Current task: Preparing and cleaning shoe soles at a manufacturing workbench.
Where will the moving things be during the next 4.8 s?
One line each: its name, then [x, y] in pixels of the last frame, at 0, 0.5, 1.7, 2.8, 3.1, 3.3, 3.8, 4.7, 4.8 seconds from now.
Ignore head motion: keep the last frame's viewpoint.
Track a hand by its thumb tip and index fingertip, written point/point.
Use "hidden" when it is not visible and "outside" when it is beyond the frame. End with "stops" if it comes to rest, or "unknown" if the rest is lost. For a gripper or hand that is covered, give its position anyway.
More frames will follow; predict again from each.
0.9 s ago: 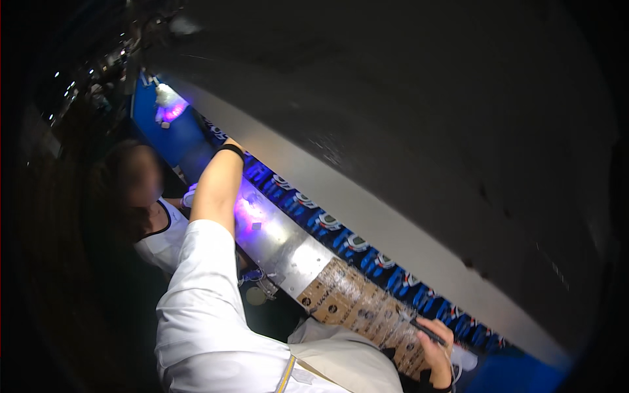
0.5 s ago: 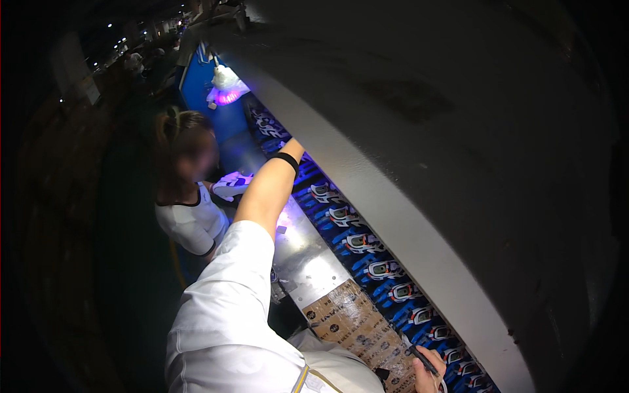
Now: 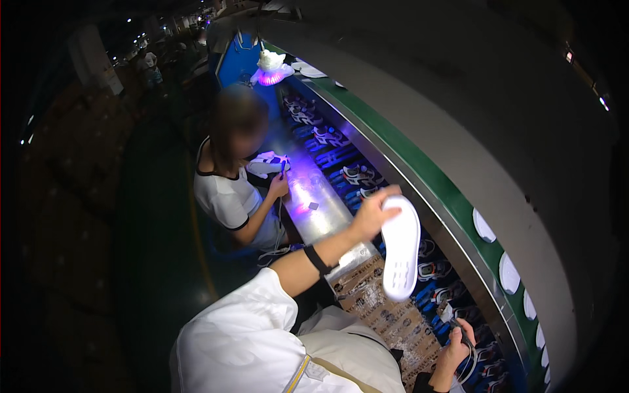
white shoe sole: [401, 248] [394, 312] [400, 289] [445, 283] [443, 293] [436, 292] [421, 286] [386, 298] [399, 302]
black glue brush with tube: [458, 327] [436, 330] [407, 327] [416, 337] [412, 338] [421, 334] [426, 329] [422, 309] [432, 305]
left hand: [400, 211]/[401, 191] [386, 270]/[416, 288] [381, 247]/[423, 263] [445, 217]/[480, 268] [476, 254]/[473, 283] [474, 262]/[464, 290] [456, 269]/[449, 280] [373, 293]/[390, 305] [383, 297]/[405, 306]
right hand: [457, 326]/[458, 321] [433, 332]/[435, 322] [397, 330]/[405, 317] [407, 340]/[410, 328] [402, 342]/[404, 328] [414, 339]/[417, 325] [419, 333]/[420, 320] [420, 307]/[420, 304] [427, 301]/[429, 297]

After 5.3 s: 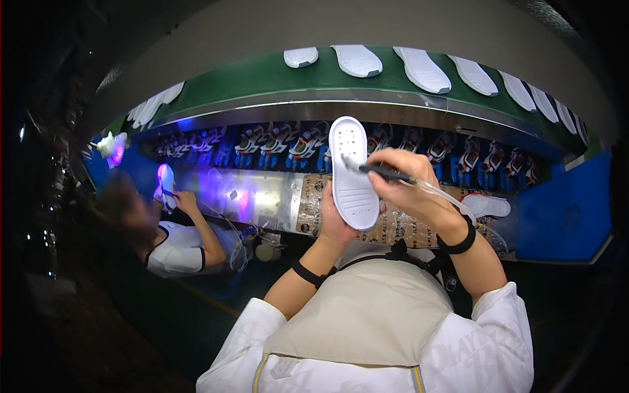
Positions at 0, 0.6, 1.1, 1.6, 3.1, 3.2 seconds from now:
white shoe sole: [351, 173] [337, 178] [326, 165] [305, 147] [272, 105] [263, 92]
black glue brush with tube: [378, 171] [351, 181] [350, 191] [358, 212] [377, 197] [376, 197]
left hand: [330, 179]/[364, 169] [318, 184]/[350, 168] [303, 177]/[332, 157] [280, 156]/[326, 143] [250, 110]/[291, 97] [238, 99]/[277, 83]
right hand: [373, 177]/[371, 163] [346, 183]/[335, 171] [344, 198]/[333, 184] [355, 224]/[344, 209] [371, 206]/[364, 187] [369, 207]/[361, 188]

